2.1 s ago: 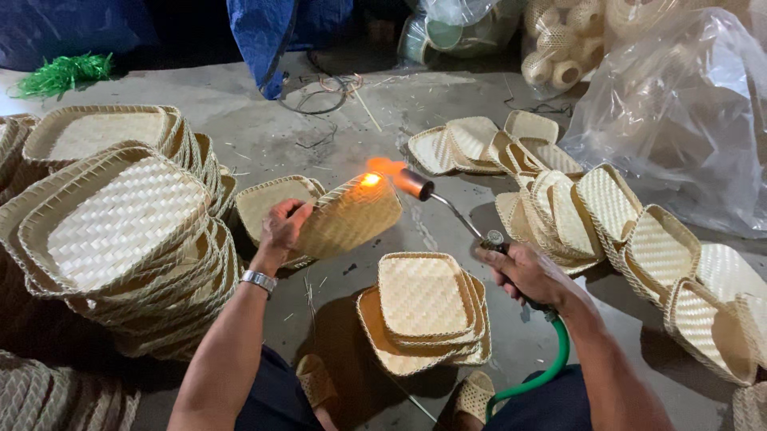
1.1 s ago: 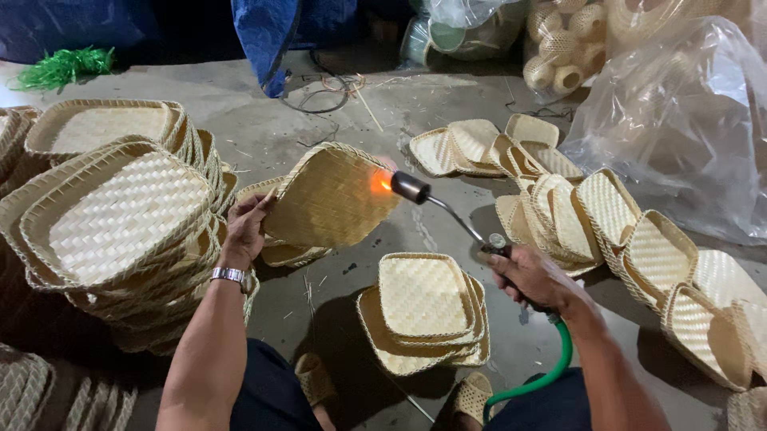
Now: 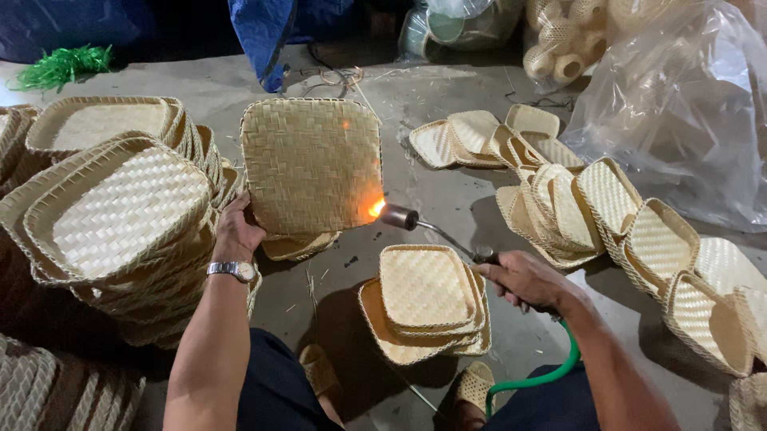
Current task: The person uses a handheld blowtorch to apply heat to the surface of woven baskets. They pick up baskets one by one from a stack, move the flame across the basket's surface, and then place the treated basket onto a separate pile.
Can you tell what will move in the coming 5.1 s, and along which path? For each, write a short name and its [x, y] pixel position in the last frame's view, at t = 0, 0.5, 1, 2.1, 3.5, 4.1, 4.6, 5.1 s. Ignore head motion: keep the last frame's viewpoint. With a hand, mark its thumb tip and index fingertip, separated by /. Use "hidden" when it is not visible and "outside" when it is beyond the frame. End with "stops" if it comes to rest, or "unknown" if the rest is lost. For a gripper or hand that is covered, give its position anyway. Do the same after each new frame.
blowtorch with green hose: [455, 243] [455, 229] [450, 251] [427, 207] [470, 194] [495, 202] [496, 204] [481, 233]
square woven basket: [313, 165] [320, 171] [317, 172] [358, 190] [328, 150] [285, 180] stops
square woven basket: [425, 287] [425, 287] [425, 287] [425, 287] [425, 287] [425, 287] [433, 277] [384, 221]
left hand: [246, 190]/[259, 183] [252, 193]/[260, 190] [250, 192]/[258, 186] [301, 199]/[307, 199] [307, 186]/[310, 186] [356, 276]/[336, 274] [402, 294]/[383, 279] [336, 211]/[334, 220]
right hand: [481, 265]/[484, 279] [475, 258]/[494, 282] [467, 271]/[493, 291] [445, 239]/[460, 257] [484, 230]/[494, 252] [508, 238]/[519, 260] [504, 240]/[524, 255] [494, 255]/[515, 274]

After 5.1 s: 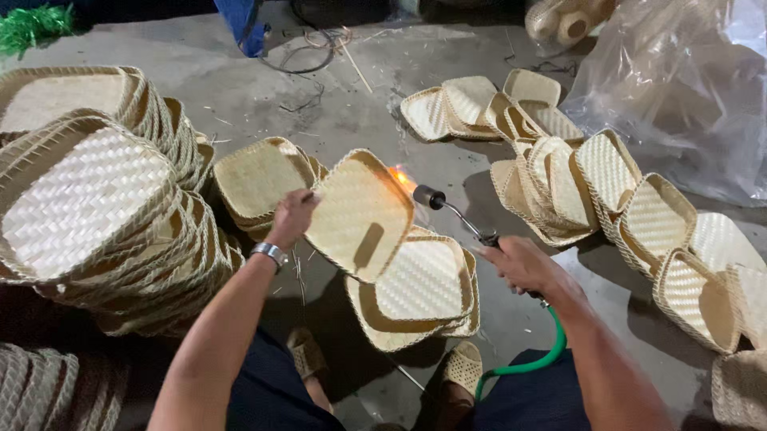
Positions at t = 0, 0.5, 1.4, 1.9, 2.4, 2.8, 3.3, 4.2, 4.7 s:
blowtorch with green hose: [467, 224] [440, 228] [447, 215] [436, 225] [411, 254] [430, 223] [402, 193] [524, 146] [490, 159]
square woven basket: [360, 215] [323, 206] [317, 186] [315, 175] [302, 158] [309, 172] [339, 201] [416, 189] [396, 247]
left hand: [316, 197]/[315, 206] [284, 184]/[284, 188] [269, 172]/[274, 178] [263, 172]/[267, 169] [255, 165]/[260, 159] [262, 172]/[267, 170] [291, 179]/[296, 188] [350, 207]/[332, 201] [346, 204]/[337, 219]
right hand: [480, 248]/[502, 267] [447, 257]/[470, 263] [458, 244]/[483, 259] [450, 256]/[474, 264] [433, 279]/[451, 277] [446, 255]/[467, 258] [425, 230]/[441, 236] [493, 198]/[504, 204] [476, 207]/[491, 219]

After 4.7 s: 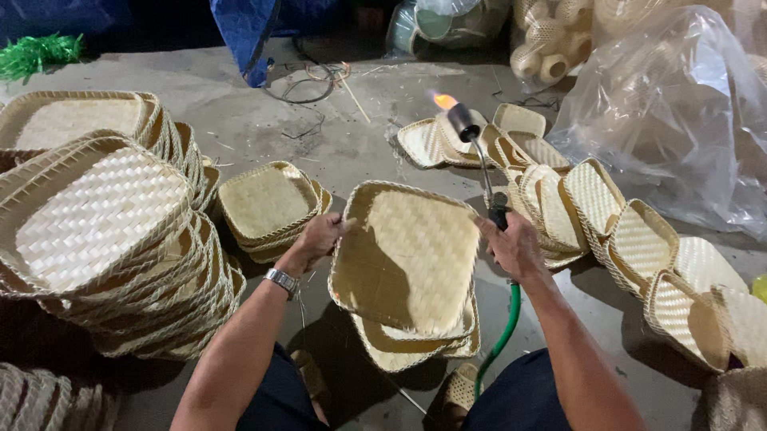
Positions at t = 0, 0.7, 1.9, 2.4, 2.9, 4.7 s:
blowtorch with green hose: [487, 177] [405, 242] [432, 219] [432, 227] [436, 208] [462, 196]
square woven basket: [405, 257] [330, 169] [312, 164] [319, 181] [324, 191] [334, 213]
left hand: [349, 220]/[340, 235] [288, 193]/[285, 188] [266, 193]/[264, 186] [269, 196]/[267, 185] [274, 199]/[273, 186] [308, 220]/[304, 215]
right hand: [476, 222]/[489, 234] [423, 275]/[439, 278] [447, 253]/[467, 259] [447, 253]/[468, 263] [446, 242]/[462, 255] [471, 229]/[468, 229]

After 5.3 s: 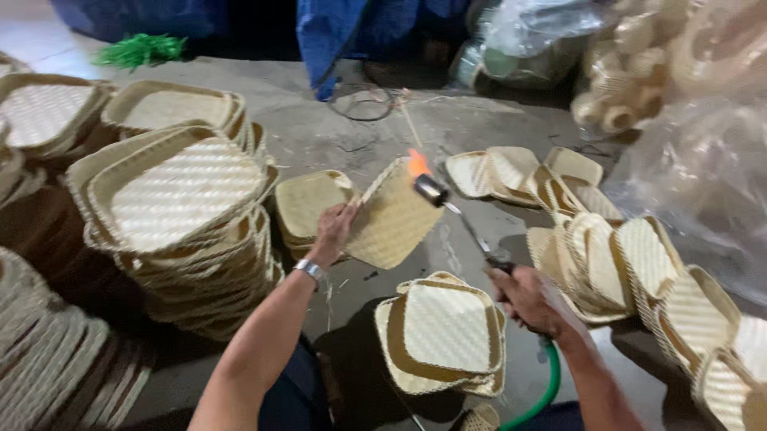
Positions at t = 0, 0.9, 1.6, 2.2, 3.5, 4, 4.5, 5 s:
blowtorch with green hose: [473, 233] [501, 235] [508, 236] [475, 257] [501, 242] [488, 269] [497, 251] [470, 267]
square woven basket: [393, 213] [399, 207] [402, 199] [402, 183] [398, 173] [390, 168] [395, 172] [403, 184]
left hand: [355, 204]/[358, 217] [350, 206]/[355, 211] [348, 204]/[356, 201] [342, 198]/[348, 195] [334, 192]/[341, 184] [327, 191]/[332, 184] [330, 193]/[337, 184] [342, 197]/[351, 190]
right hand: [488, 270]/[498, 298] [508, 270]/[517, 300] [516, 268]/[527, 298] [498, 289]/[507, 310] [518, 277]/[523, 298] [512, 297]/[528, 324] [515, 284]/[525, 310] [500, 294]/[509, 316]

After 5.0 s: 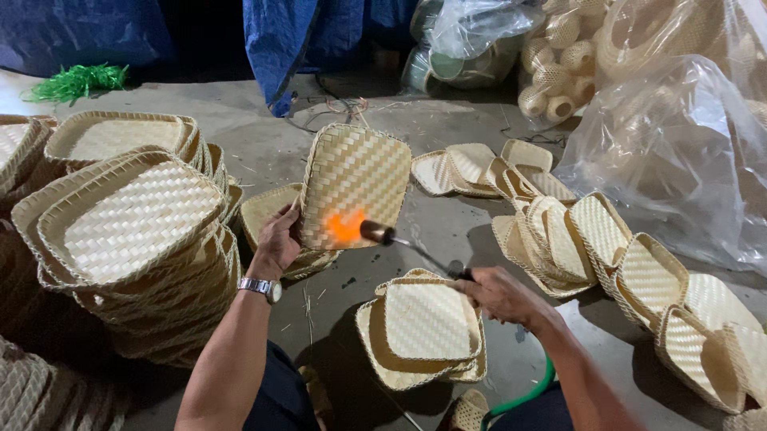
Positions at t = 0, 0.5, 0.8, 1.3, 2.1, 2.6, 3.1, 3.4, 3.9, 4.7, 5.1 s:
blowtorch with green hose: [429, 257] [420, 251] [401, 269] [452, 219] [486, 213] [492, 219] [475, 246] [445, 235] [450, 237] [453, 242] [431, 269]
square woven basket: [355, 187] [363, 199] [355, 194] [363, 201] [280, 201] stops
square woven basket: [431, 320] [431, 320] [431, 320] [431, 320] [431, 320] [431, 310] [392, 250] [369, 251] [362, 234] [350, 207] [344, 192]
left hand: [295, 208]/[303, 199] [306, 209]/[319, 211] [287, 198]/[318, 208] [324, 207]/[325, 214] [375, 301]/[368, 293] [388, 329]/[381, 322] [350, 244]/[347, 250] [323, 227]/[332, 222] [311, 225]/[312, 215] [298, 213]/[295, 204] [291, 208]/[289, 198]
right hand: [460, 278]/[472, 297] [444, 275]/[457, 284] [436, 290]/[445, 298] [465, 245]/[475, 264] [498, 249]/[512, 272] [503, 253]/[514, 271] [485, 267]/[505, 286] [462, 263]/[478, 277] [463, 263]/[486, 282] [466, 268]/[490, 287] [452, 288]/[470, 301]

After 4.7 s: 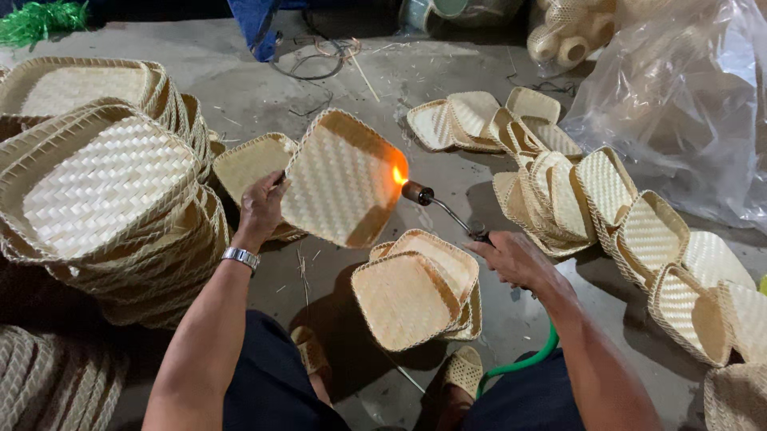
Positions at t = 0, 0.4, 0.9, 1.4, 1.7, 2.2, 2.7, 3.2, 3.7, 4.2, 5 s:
blowtorch with green hose: [454, 215] [430, 245] [456, 206] [450, 182] [505, 153] [510, 154] [478, 162] [400, 242] [427, 229] [432, 214] [442, 206]
square woven basket: [343, 178] [334, 162] [339, 171] [371, 172] [407, 165] [439, 221] [391, 234] [334, 175] [303, 159] [308, 166] [327, 187]
left hand: [288, 183]/[284, 173] [280, 178]/[277, 166] [283, 182]/[280, 171] [310, 186]/[307, 173] [336, 198]/[337, 185] [356, 197]/[339, 176] [328, 187]/[338, 188] [281, 171]/[291, 170] [239, 162]/[240, 159] [243, 163]/[245, 160] [266, 165]/[266, 158]
right hand: [467, 244]/[491, 263] [452, 266]/[470, 278] [469, 238]/[487, 259] [454, 220]/[467, 238] [477, 202]/[489, 217] [491, 219]/[505, 217] [481, 216]/[482, 222] [431, 266]/[441, 272] [447, 264]/[464, 267] [450, 253]/[468, 261] [456, 235]/[477, 257]

